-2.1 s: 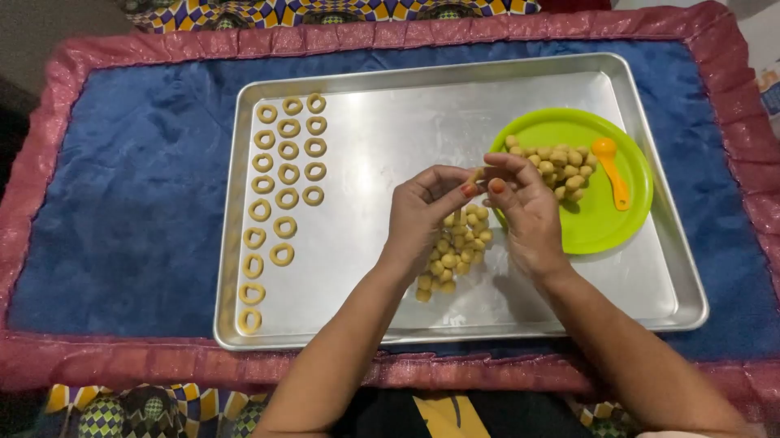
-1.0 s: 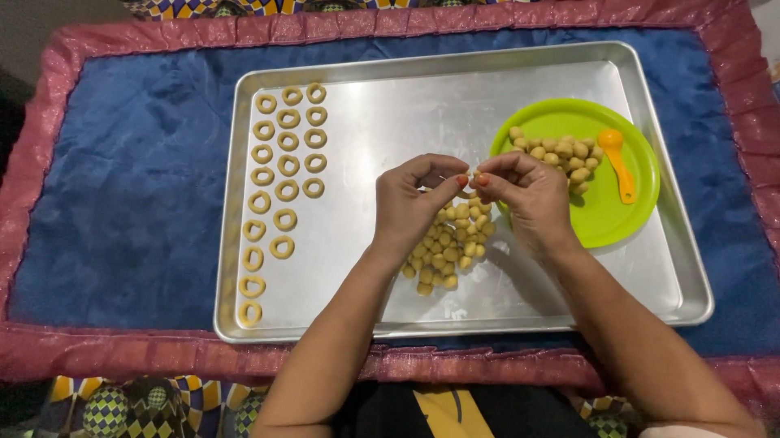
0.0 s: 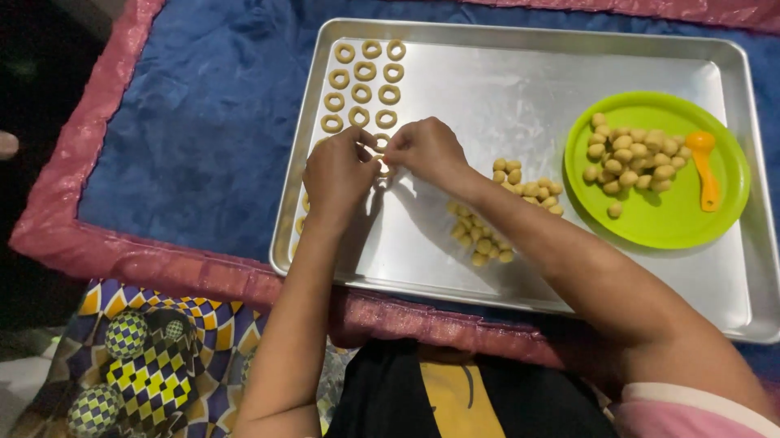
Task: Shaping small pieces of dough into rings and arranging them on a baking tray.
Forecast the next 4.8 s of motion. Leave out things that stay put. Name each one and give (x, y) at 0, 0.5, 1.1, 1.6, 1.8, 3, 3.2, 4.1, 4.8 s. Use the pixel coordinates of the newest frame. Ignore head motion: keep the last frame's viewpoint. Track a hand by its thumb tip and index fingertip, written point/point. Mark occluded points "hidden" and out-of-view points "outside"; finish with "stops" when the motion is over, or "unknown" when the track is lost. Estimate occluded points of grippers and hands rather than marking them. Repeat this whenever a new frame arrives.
small piece of yellow dough: hidden hidden hidden hidden (510, 185) (523, 175) (525, 173) (504, 180) (498, 177)
left hand: (371, 168)/(374, 148) (362, 161)/(362, 144) (463, 67)/(491, 64) (461, 88)/(493, 89) (446, 86)/(506, 80) (454, 110)/(547, 88) (459, 112)/(555, 99) (446, 109)/(548, 89) (447, 109)/(541, 94)
right hand: (381, 159)/(390, 154) (383, 149)/(391, 150) (483, 206)/(481, 213) (497, 223)/(504, 213) (516, 193)/(522, 186) (470, 274)/(489, 175) (502, 235)/(547, 128) (499, 274)/(503, 169) (490, 258)/(497, 162)

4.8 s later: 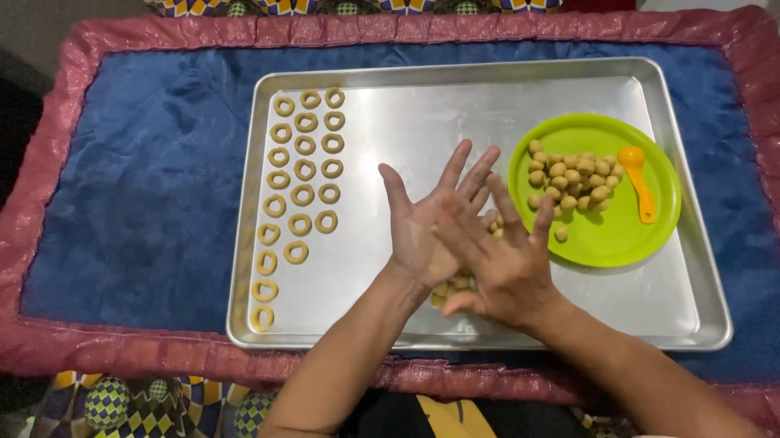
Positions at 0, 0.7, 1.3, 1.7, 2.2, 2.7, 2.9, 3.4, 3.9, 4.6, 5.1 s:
small piece of yellow dough: (439, 231) (435, 231) (432, 230) (438, 233) (445, 236) (453, 239) (448, 238) (436, 236) (436, 237) (458, 237) (492, 206)
left hand: (380, 168)/(472, 141) (381, 168)/(474, 144) (379, 169)/(469, 147) (378, 165)/(464, 148) (384, 165)/(478, 144) (386, 167)/(479, 150) (382, 165)/(471, 150) (387, 166)/(483, 147) (388, 167)/(481, 149) (399, 167)/(493, 154) (481, 195)/(501, 199)
right hand: (440, 316)/(434, 218) (440, 320)/(438, 216) (434, 331)/(423, 231) (436, 331)/(416, 239) (440, 338)/(421, 239) (452, 302)/(447, 196) (432, 342)/(412, 249) (445, 326)/(429, 223) (437, 320)/(427, 220) (468, 295)/(459, 200) (501, 199)/(504, 191)

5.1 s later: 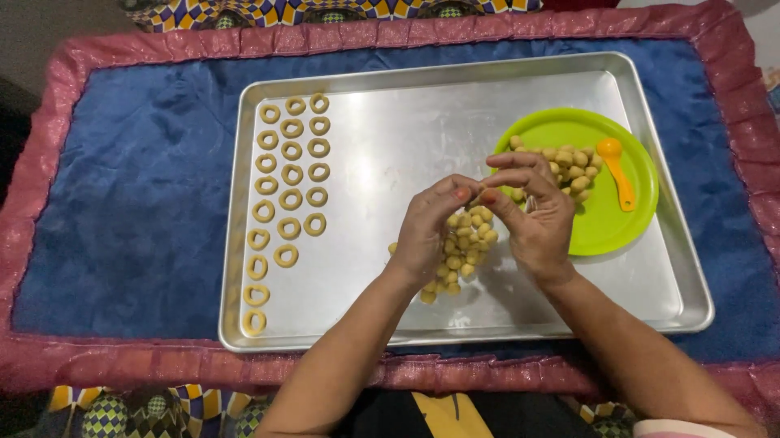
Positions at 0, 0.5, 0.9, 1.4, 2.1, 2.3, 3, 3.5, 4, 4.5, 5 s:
small piece of yellow dough: (475, 197) (450, 192) (471, 199) (475, 203) (476, 204) (471, 203) (322, 249) (313, 252) stops
left hand: (464, 187)/(484, 190) (444, 163)/(448, 165) (467, 179)/(461, 172) (474, 196)/(471, 184) (471, 204)/(476, 191) (469, 205)/(469, 183) (319, 248)/(309, 224) (309, 249)/(303, 231) (351, 188)/(334, 163) (417, 140)/(418, 122) (356, 148)/(413, 110)
right hand: (483, 189)/(486, 182) (461, 221)/(466, 200) (491, 193)/(489, 179) (485, 193)/(488, 181) (476, 197)/(482, 192) (475, 197)/(479, 187) (335, 239)/(334, 232) (322, 241)/(327, 239) (447, 189)/(444, 181) (452, 220)/(450, 197) (446, 214)/(451, 197)

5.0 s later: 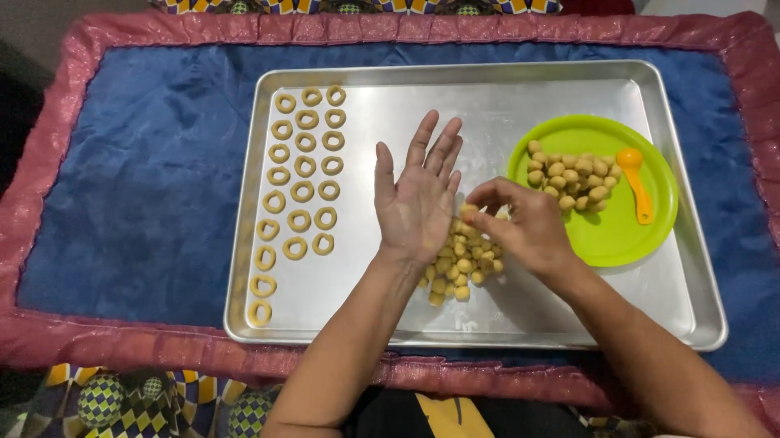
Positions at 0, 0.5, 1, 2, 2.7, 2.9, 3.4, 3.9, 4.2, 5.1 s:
small piece of yellow dough: (468, 211) (451, 215) (456, 215) (450, 215) (455, 220) (456, 222) (446, 221) (452, 221) (456, 220) hidden
left hand: (375, 145)/(434, 110) (374, 158)/(465, 120) (380, 161)/(470, 129) (378, 164)/(469, 132) (384, 161)/(482, 134) (379, 163)/(476, 135) (379, 164)/(473, 136) (380, 160)/(482, 136) stops
right hand: (460, 217)/(467, 200) (435, 293)/(452, 190) (438, 303)/(448, 197) (442, 304)/(448, 199) (440, 328)/(428, 222) (439, 299)/(455, 193) (438, 305)/(441, 203) (443, 333)/(427, 226) (444, 303)/(453, 194) (436, 344)/(414, 245)

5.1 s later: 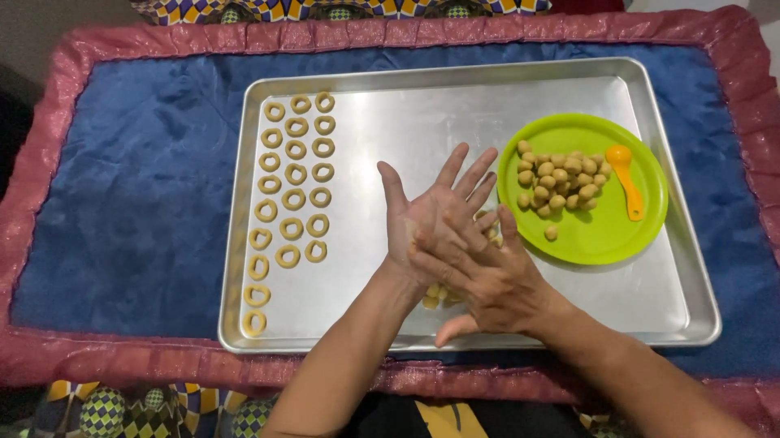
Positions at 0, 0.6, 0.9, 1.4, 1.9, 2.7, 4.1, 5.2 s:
small piece of yellow dough: hidden hidden hidden (460, 227) (433, 233) hidden hidden (472, 192)
left hand: (374, 164)/(469, 142) (374, 166)/(470, 142) (384, 161)/(474, 144) (380, 168)/(488, 147) (380, 165)/(476, 142) (371, 168)/(473, 141) (377, 165)/(473, 142) (472, 176)/(471, 169)
right hand: (431, 349)/(406, 250) (432, 313)/(423, 211) (438, 344)/(411, 241) (457, 293)/(461, 176) (434, 332)/(420, 230) (433, 323)/(422, 215) (440, 327)/(426, 221) (474, 218)/(483, 191)

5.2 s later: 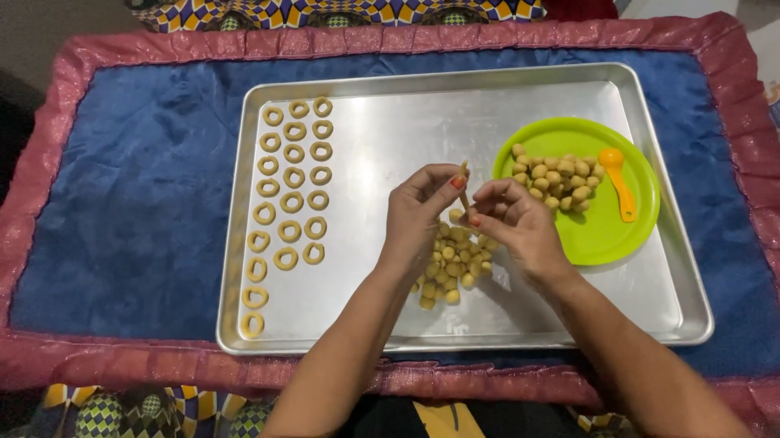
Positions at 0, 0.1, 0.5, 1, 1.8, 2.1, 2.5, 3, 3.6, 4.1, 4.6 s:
small piece of yellow dough: (464, 193) (466, 195) (472, 190) (480, 205) (479, 205) (478, 206) (479, 204) (463, 210) (298, 280) (280, 287) hidden
left hand: (463, 177)/(463, 171) (458, 174)/(453, 164) (460, 179)/(456, 167) (472, 199)/(474, 182) (474, 205)/(478, 184) (467, 211)/(470, 180) (470, 212)/(471, 188) (457, 217)/(455, 194) (286, 284)/(277, 266) (272, 290)/(264, 272) (312, 232)/(302, 216)
right hand: (467, 219)/(475, 192) (488, 202)/(488, 193) (503, 188)/(493, 177) (495, 192)/(502, 180) (483, 199)/(487, 195) (483, 197)/(489, 189) (485, 197)/(490, 184) (468, 203)/(470, 189) (308, 270)/(305, 259) (287, 277)/(286, 273) (400, 249)/(388, 235)

